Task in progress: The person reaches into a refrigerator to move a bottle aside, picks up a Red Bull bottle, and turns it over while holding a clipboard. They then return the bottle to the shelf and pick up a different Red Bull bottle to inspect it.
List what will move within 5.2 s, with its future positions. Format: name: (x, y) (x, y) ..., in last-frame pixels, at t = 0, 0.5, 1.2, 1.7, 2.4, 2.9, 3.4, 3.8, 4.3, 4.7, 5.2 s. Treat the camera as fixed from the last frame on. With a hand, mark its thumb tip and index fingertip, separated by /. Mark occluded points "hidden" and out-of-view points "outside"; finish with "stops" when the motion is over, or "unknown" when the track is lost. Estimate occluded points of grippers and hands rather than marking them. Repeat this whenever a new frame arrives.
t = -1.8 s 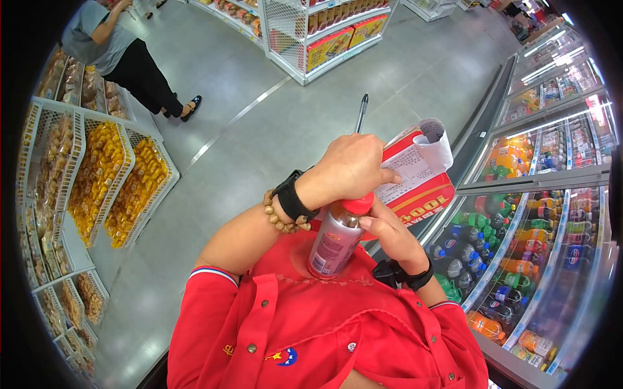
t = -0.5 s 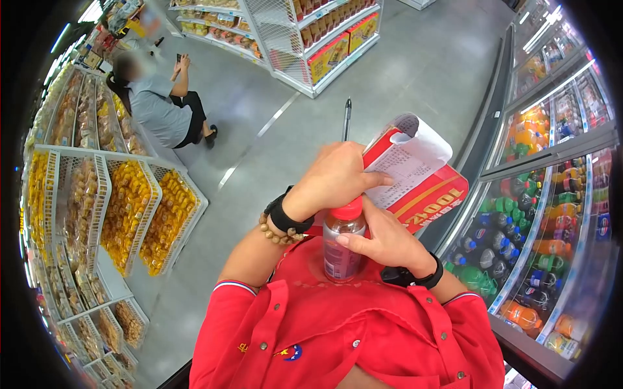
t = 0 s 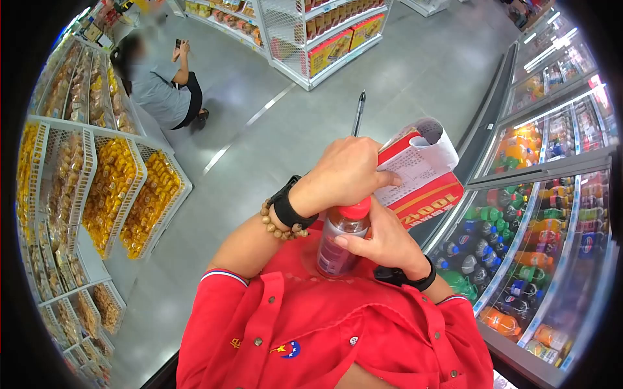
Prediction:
red clipboard with receipt pad and pen: (415, 178) (413, 176) (415, 174) (410, 173) (449, 218) (417, 169) (442, 234) (432, 216) (389, 182) (379, 181) (374, 177)
silver Red Bull bottle with red cap: (343, 236) (340, 237) (339, 234) (334, 232) (366, 249) (316, 171) (379, 196) (408, 283) outside (369, 333) (366, 308)
left hand: (392, 181)/(378, 169) (392, 180)/(377, 167) (393, 179)/(373, 166) (383, 168)/(367, 156) (425, 211)/(416, 199) (380, 135)/(390, 123) (423, 192)/(410, 175) (429, 182)/(445, 163) (382, 136)/(385, 127) (378, 140)/(380, 130) (376, 141)/(377, 129)
right hand: (338, 241)/(346, 198) (337, 238)/(343, 193) (335, 231)/(345, 193) (326, 227)/(337, 185) (357, 254)/(377, 217) (308, 150)/(332, 147) (328, 211)/(343, 185) (401, 284)/(445, 273) outside (368, 323)/(377, 336) (369, 303)/(371, 314)

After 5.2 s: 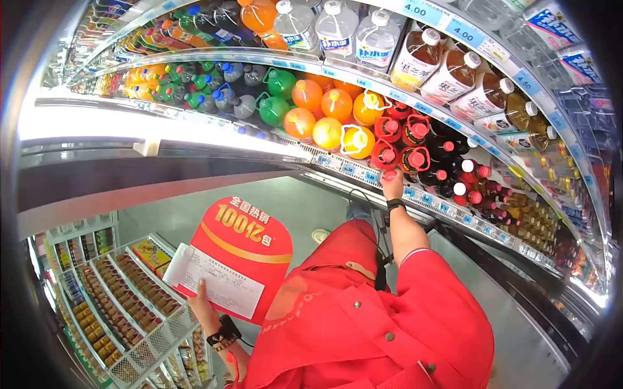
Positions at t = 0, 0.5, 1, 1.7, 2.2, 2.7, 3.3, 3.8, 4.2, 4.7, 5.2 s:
red clipboard with receipt pad and pen: (234, 261) (239, 257) (223, 268) (222, 277) (232, 258) (237, 257) (242, 255) (240, 258) stops
silver Red Bull bottle with red cap: hidden hidden hidden hidden hidden hidden (326, 266) (300, 284) (299, 283) (306, 281) (309, 283)
left hand: (201, 281)/(196, 277) (207, 283)/(201, 274) (202, 289)/(195, 276) (201, 305)/(196, 289) (200, 296)/(196, 282) unknown
right hand: (381, 179)/(394, 170) (413, 198)/(409, 185) unknown

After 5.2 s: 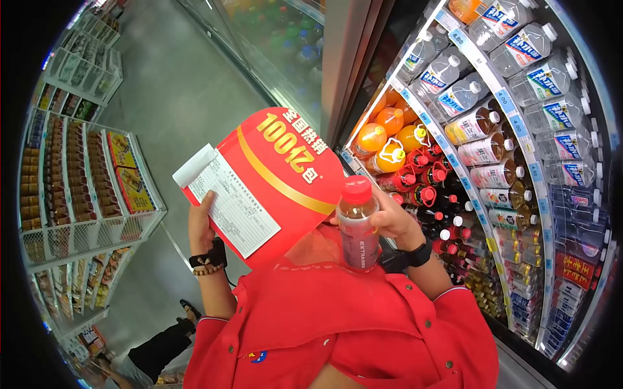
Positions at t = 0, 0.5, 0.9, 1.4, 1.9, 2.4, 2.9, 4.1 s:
silver Red Bull bottle with red cap: (358, 224) (339, 214) (332, 208) (347, 207) (341, 214) (347, 220) (350, 223) (340, 221)
right hand: (372, 221)/(341, 185) (327, 241)/(342, 194) (322, 229)/(340, 187) (351, 195)/(351, 168) (364, 186)/(344, 174) (369, 204)/(338, 184) (380, 213)/(336, 195) (362, 208)/(326, 192)

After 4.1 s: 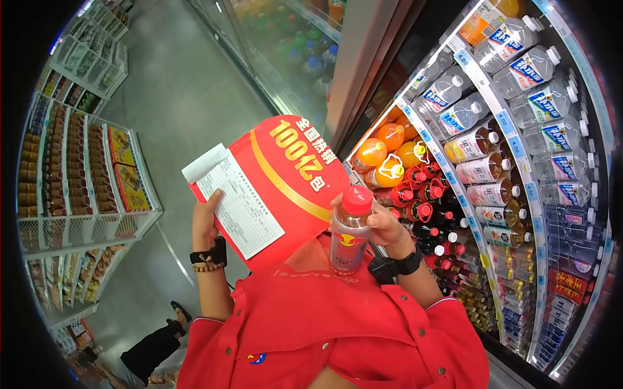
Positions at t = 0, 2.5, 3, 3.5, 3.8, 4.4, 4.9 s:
silver Red Bull bottle with red cap: hidden hidden hidden (577, 128) (512, 137) (489, 150) (488, 151)

